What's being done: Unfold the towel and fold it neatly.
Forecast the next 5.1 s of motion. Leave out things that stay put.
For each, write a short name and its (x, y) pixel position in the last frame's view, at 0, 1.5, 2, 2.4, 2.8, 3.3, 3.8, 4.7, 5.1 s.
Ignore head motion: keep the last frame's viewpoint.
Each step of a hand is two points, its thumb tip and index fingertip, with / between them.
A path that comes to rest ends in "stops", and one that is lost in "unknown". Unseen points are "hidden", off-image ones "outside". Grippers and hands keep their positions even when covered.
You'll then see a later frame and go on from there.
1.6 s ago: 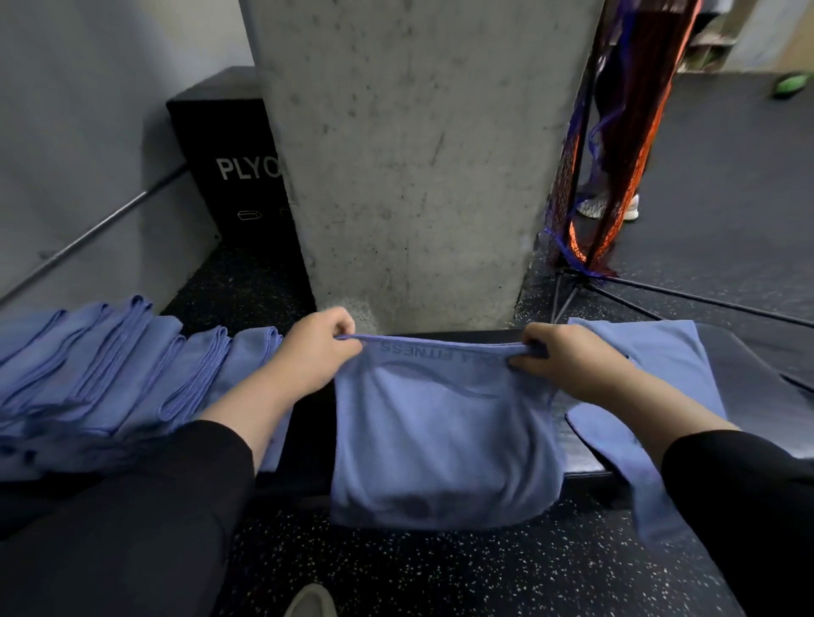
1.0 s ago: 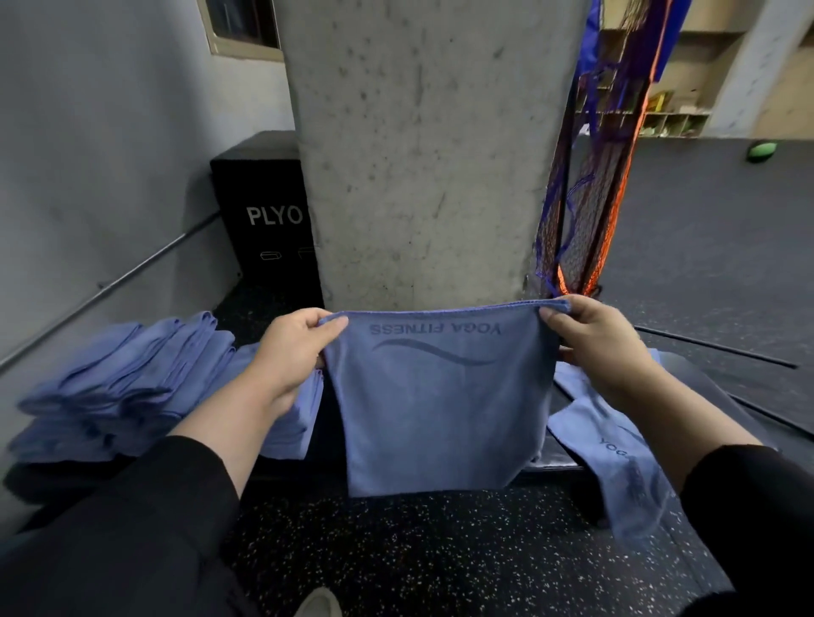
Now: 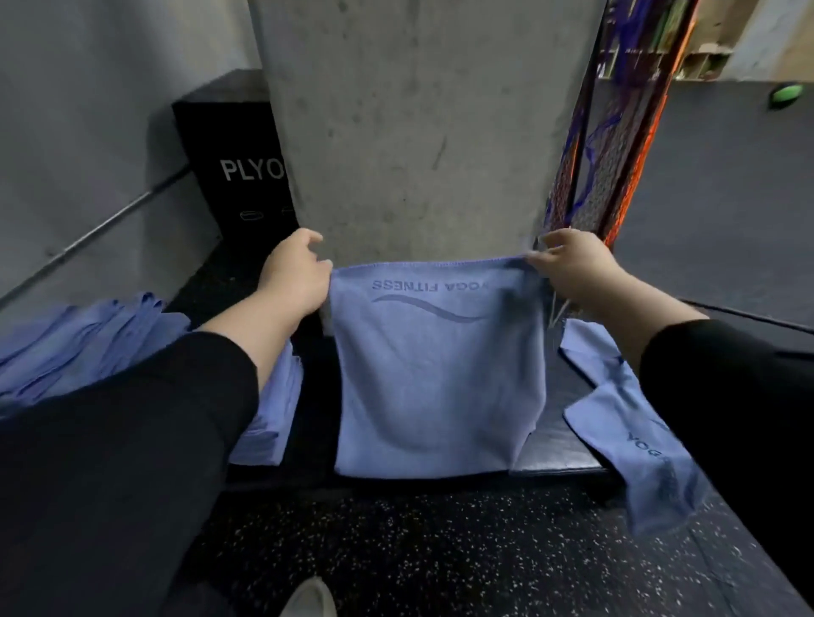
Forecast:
blue microfiber towel: (439, 369) (439, 390) (446, 390) (446, 392) (443, 393) (439, 378) (446, 374) (450, 410) (447, 411)
left hand: (329, 263)/(325, 245) (428, 426)/(429, 380) (429, 426)/(429, 380) (427, 425)/(426, 381) (425, 425)/(420, 411) (416, 424)/(418, 419) (366, 398)/(358, 412) (362, 370)/(359, 378) (363, 360)/(364, 341)
right hand: (525, 248)/(529, 249) (521, 367)/(538, 364) (556, 413)/(539, 396) (553, 427)/(556, 413) (527, 472)/(518, 444) (533, 408)/(533, 408) (552, 420)/(540, 415) (534, 370)/(544, 382) (518, 366)/(534, 357)

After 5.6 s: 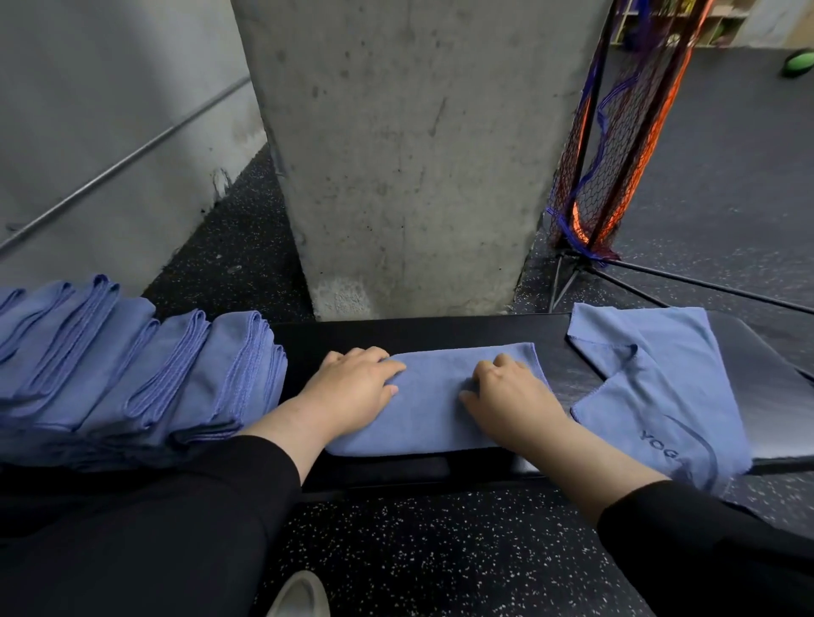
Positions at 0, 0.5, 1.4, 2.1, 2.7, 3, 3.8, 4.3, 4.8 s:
blue microfiber towel: (435, 401) (434, 399) (437, 377) (446, 412) (443, 407) (444, 408) (441, 400) (446, 391) (455, 364)
left hand: (395, 381)/(404, 361) (381, 421)/(387, 413) (417, 492)/(420, 434) (403, 384)/(399, 386) (434, 417)/(442, 374) (429, 423)/(430, 372) (410, 417)/(388, 420) (423, 391)/(422, 373) (421, 391)/(405, 366)
right hand: (468, 386)/(484, 384) (432, 352)/(422, 349) (469, 435)/(471, 441) (489, 376)/(499, 401) (455, 397)/(451, 378) (464, 409)/(456, 370) (470, 437)/(486, 413) (467, 391)/(466, 376) (464, 348)/(476, 353)

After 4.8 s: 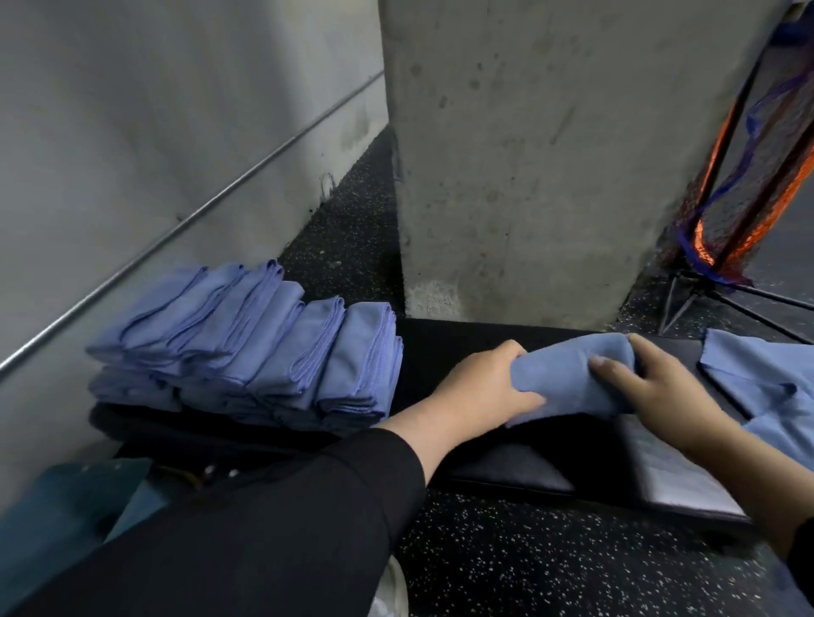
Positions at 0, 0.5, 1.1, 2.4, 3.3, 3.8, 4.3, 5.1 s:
blue microfiber towel: (572, 377) (425, 305) (284, 319) (298, 327) stops
blue microfiber towel: (769, 388) (769, 388) (769, 388) (769, 388) (757, 441) (634, 417) (569, 408) (562, 335)
left hand: (542, 397)/(524, 371) (391, 304)/(380, 302) (226, 336)/(236, 326) (539, 334)/(538, 330) (664, 392)/(636, 380) (514, 328)/(519, 342) (485, 345)/(494, 348) (466, 302)/(496, 282)
right hand: (590, 360)/(603, 368) (467, 278)/(459, 274) (296, 266)/(309, 279) (652, 398)/(656, 378) (671, 406)/(675, 411) (630, 397)/(661, 383) (560, 376)/(572, 328) (594, 380)/(587, 370)

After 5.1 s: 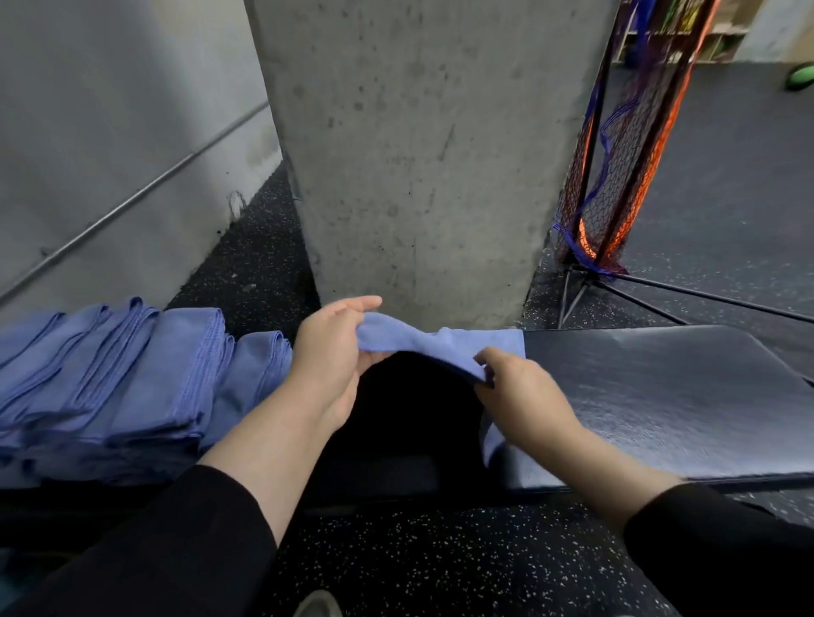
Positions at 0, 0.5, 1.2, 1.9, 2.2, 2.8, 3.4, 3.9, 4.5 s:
blue microfiber towel: (443, 346) (453, 310) (467, 388) (469, 426) (468, 429) (455, 406) (464, 441) (456, 412) (467, 441)
left hand: (352, 324)/(379, 301) (339, 308)/(353, 284) (388, 401)/(389, 396) (371, 451)/(349, 470) (371, 422)/(362, 437) (378, 376)/(366, 394) (376, 413)/(368, 435) (387, 345)/(377, 368) (382, 406)/(366, 429)
right hand: (482, 383)/(477, 373) (561, 305)/(544, 289) (552, 435)/(551, 441) (580, 442)/(599, 454) (567, 409)/(580, 430) (521, 370)/(529, 384) (543, 407)/(556, 422) (517, 345)/(524, 369) (546, 410)/(560, 434)

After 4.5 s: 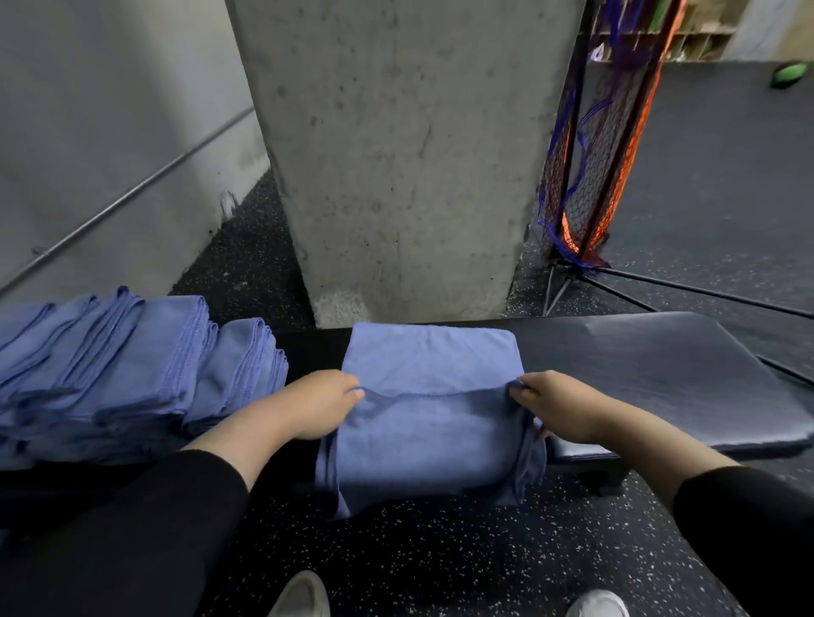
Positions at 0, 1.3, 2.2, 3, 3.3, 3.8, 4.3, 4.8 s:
blue microfiber towel: (432, 413) (436, 392) (440, 332) (459, 426) (467, 410) (441, 371) (439, 373) (442, 362)
left hand: (359, 387)/(342, 407) (367, 327)/(376, 311) (324, 264)/(332, 269) (239, 281)/(255, 300) (298, 277)/(315, 292) (407, 411)/(408, 374) (430, 429)/(412, 417) (363, 384)/(366, 393)
right hand: (512, 389)/(526, 411) (501, 342)/(506, 326) (537, 267)/(560, 275) (683, 280)/(713, 292) (619, 265)/(617, 263) (475, 405)/(480, 378) (506, 421)/(506, 416) (526, 421)/(517, 403)

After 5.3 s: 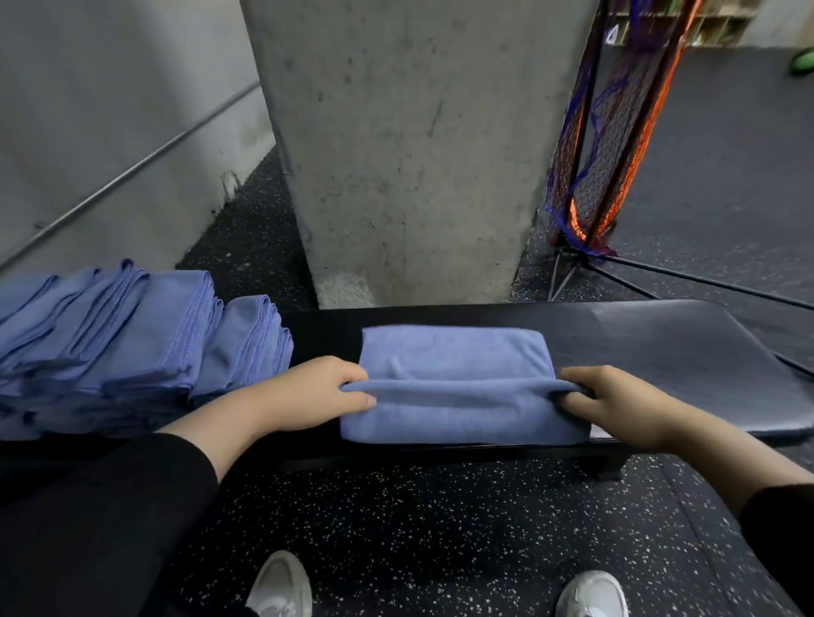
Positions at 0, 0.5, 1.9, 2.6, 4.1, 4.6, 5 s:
blue microfiber towel: (460, 387) (459, 379) (451, 364) (447, 372) (436, 353) (439, 360) (440, 401)
left hand: (372, 399)/(341, 402) (366, 335)/(362, 347) (406, 366)/(425, 352) (413, 363)/(416, 340) (439, 435)/(434, 402) (413, 378)/(400, 393) (398, 363)/(386, 378)
right hand: (564, 400)/(573, 410) (550, 343)/(570, 362) (479, 373)/(476, 344) (482, 394)/(477, 376) (488, 387)/(485, 390) (479, 388)/(485, 393) (473, 367)/(495, 381)

